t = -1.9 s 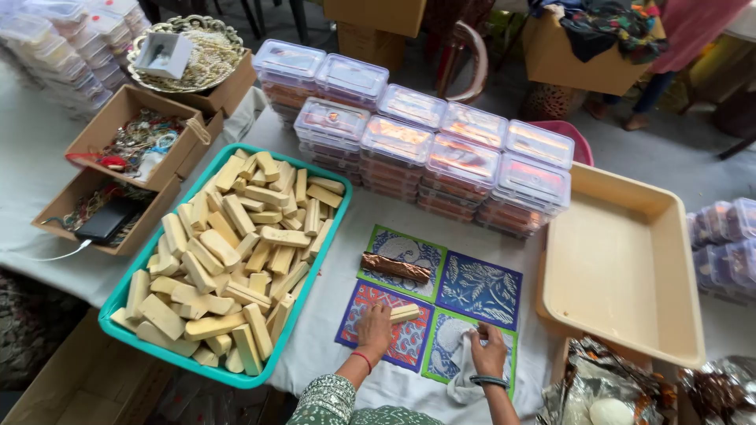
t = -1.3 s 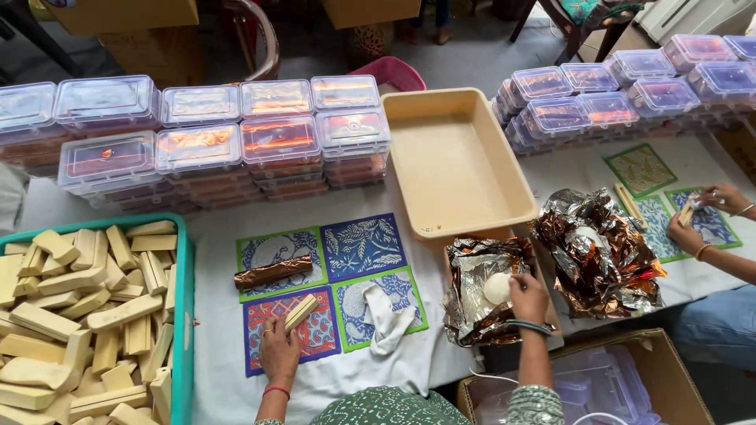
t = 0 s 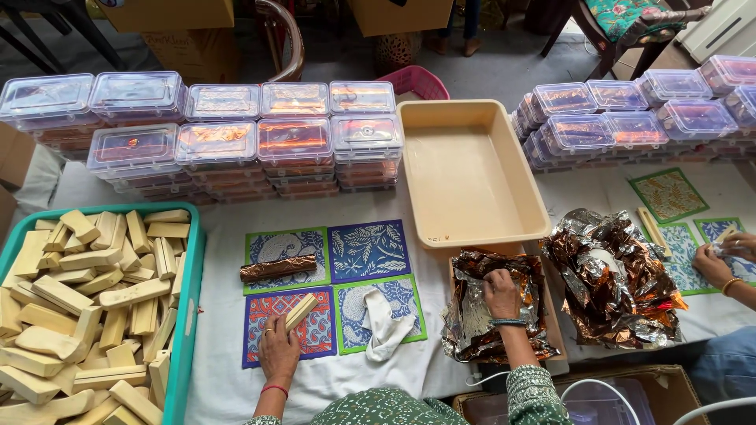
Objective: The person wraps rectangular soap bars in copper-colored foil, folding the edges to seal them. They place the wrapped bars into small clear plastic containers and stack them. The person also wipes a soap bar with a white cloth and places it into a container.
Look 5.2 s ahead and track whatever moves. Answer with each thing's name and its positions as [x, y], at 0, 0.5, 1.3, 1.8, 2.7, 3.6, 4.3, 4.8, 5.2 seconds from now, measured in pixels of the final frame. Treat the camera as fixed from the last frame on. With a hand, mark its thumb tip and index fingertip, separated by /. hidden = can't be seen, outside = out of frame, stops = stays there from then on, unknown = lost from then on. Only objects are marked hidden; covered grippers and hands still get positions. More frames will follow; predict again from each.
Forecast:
copper and silver foil sheet: [482, 305] [481, 305] [480, 304] [489, 306] [486, 286] [309, 340] [287, 362] [262, 353] [319, 327]
round white weight: hidden hidden [493, 306] [496, 306] [494, 293] [507, 298] stops
left hand: [292, 332]/[283, 314] [293, 332]/[284, 314] [292, 332]/[284, 315] [480, 306]/[474, 260] [451, 278]/[448, 276] [280, 320]/[277, 311] [276, 354]/[279, 355] [245, 347]/[250, 347] [301, 305]/[305, 308]
right hand: [483, 283]/[486, 280] [488, 284]/[488, 278] [492, 279]/[494, 279] [496, 287]/[497, 281] [485, 300]/[506, 280] [370, 333]/[365, 311] [340, 359]/[337, 354] [328, 311]/[313, 300] [390, 289]/[388, 279]

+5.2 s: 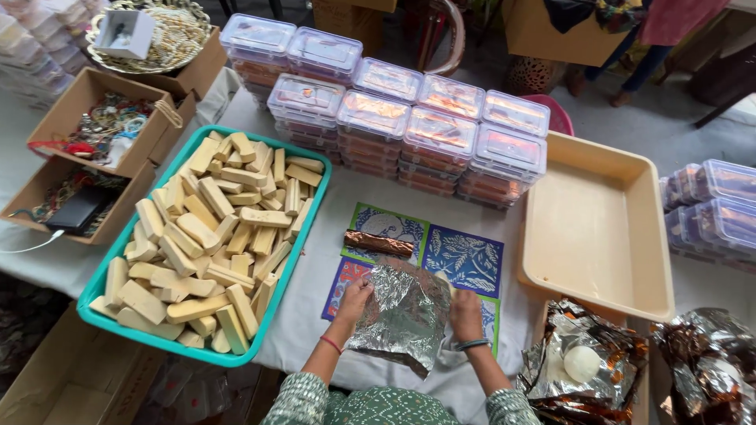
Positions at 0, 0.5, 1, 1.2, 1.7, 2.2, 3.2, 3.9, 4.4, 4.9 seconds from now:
pale yellow soap bar: [402, 289] [425, 273] [410, 279] [410, 278] [416, 278] [418, 283] hidden [408, 281] [412, 279] hidden
left hand: [372, 285]/[373, 289] [385, 281]/[381, 282] [383, 286]/[376, 277] [397, 291]/[396, 271] [403, 291]/[406, 278] [397, 286]/[407, 269] [377, 296]/[384, 283] [393, 292]/[387, 284] [401, 294]/[393, 276] [404, 290]/[406, 290]
right hand: [456, 304]/[457, 293] [432, 289]/[438, 277] [420, 292]/[422, 282] [419, 294]/[420, 281] [426, 283]/[427, 276] [427, 291]/[424, 287] [421, 293]/[425, 289] [422, 295]/[427, 284] [422, 300]/[424, 285] [425, 305]/[429, 299]

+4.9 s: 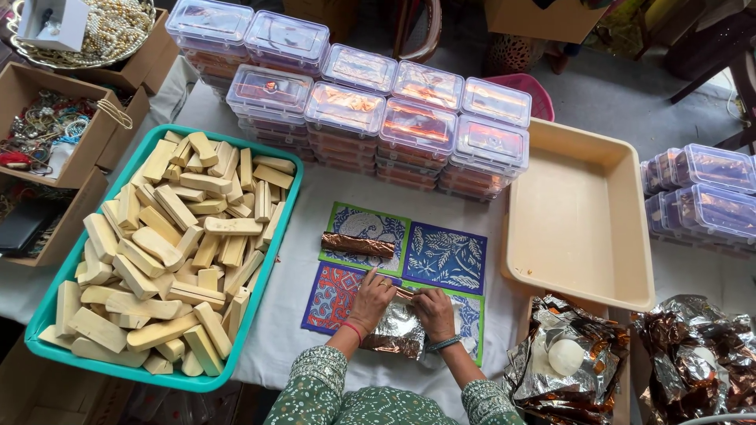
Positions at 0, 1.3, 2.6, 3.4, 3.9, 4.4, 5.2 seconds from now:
left hand: [388, 292]/[390, 292] [393, 287]/[395, 279] [386, 290]/[390, 289] [384, 294]/[392, 282] [384, 296]/[389, 290] [393, 299]/[388, 293] [394, 290]/[400, 279]
right hand: [410, 307]/[414, 301] [410, 300]/[410, 290] [411, 299]/[412, 286] [418, 307]/[416, 299] [414, 296]/[414, 288] [409, 295]/[415, 288] [418, 297]/[424, 289]

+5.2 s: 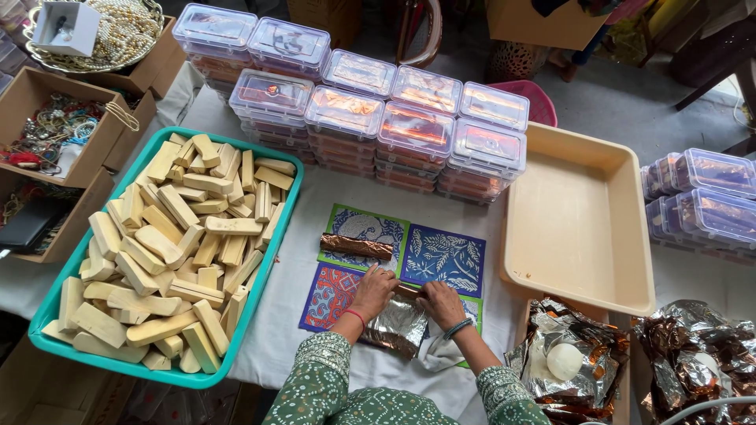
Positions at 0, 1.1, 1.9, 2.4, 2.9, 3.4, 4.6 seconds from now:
copper and silver foil sheet: [398, 319] [405, 304] stops
left hand: [393, 294]/[400, 282] [393, 277]/[399, 274] [398, 279]/[405, 275] [389, 275]/[395, 272] [396, 288]/[403, 270] [395, 285]/[401, 285] [394, 284]/[398, 265]
right hand: [417, 301]/[424, 293] [422, 287]/[427, 274] [422, 298]/[429, 280] [422, 298]/[428, 288] stops

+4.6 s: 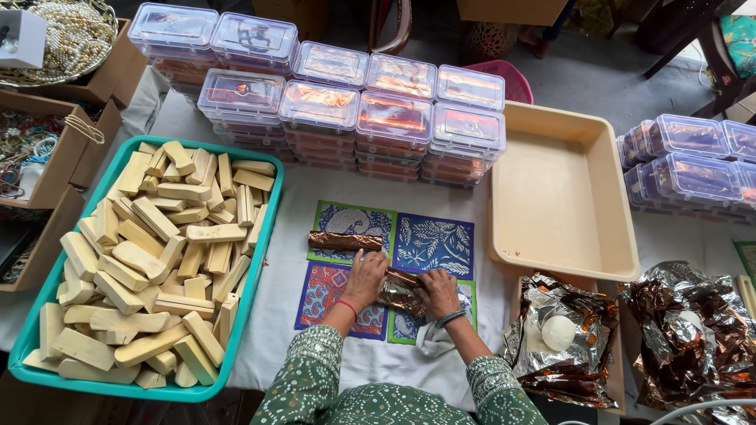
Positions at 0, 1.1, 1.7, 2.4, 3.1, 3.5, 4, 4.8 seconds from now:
copper and silver foil sheet: [402, 293] [392, 290] [393, 287] [389, 288] [390, 290] [401, 278] [416, 278] [413, 285]
left hand: [386, 278]/[389, 259] [396, 319]/[399, 318] [400, 320]/[403, 317] [403, 329]/[404, 311] [404, 332]/[402, 318] [414, 332]/[417, 306] [407, 279]/[411, 266] [398, 286]/[401, 281]
right hand: [416, 291]/[416, 279] [414, 290]/[417, 283] [417, 291]/[420, 282] [410, 294]/[415, 288] [411, 294]/[415, 282] [421, 278]/[422, 265] [421, 281]/[422, 270] [422, 289]/[420, 279]

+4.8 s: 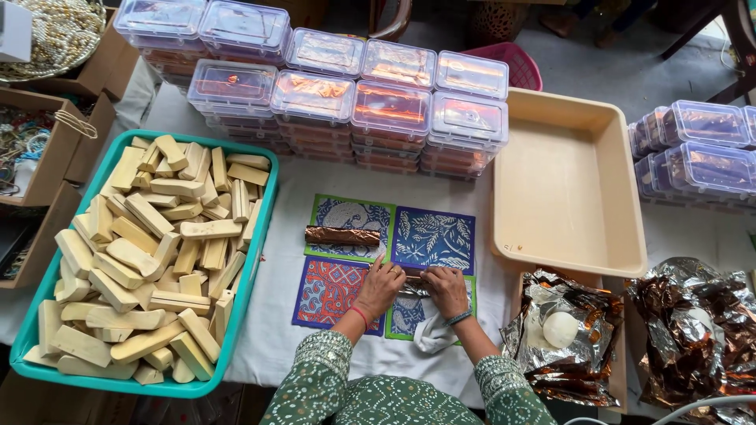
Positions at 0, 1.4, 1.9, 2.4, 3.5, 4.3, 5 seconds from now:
copper and silver foil sheet: [413, 280] [399, 294] [395, 291] [386, 283] [388, 282] [402, 263] [391, 272]
left hand: [398, 280]/[401, 276] [373, 300]/[379, 273] [397, 297]/[395, 303] [385, 284]/[389, 283] [396, 283]/[399, 274] [393, 288]/[392, 272] [384, 295]/[375, 288]
right hand: [423, 284]/[421, 273] [417, 307]/[419, 292] [415, 310]/[414, 288] [402, 296]/[409, 283] [401, 267]/[390, 266] [414, 249]/[412, 250] [408, 257]/[404, 260]

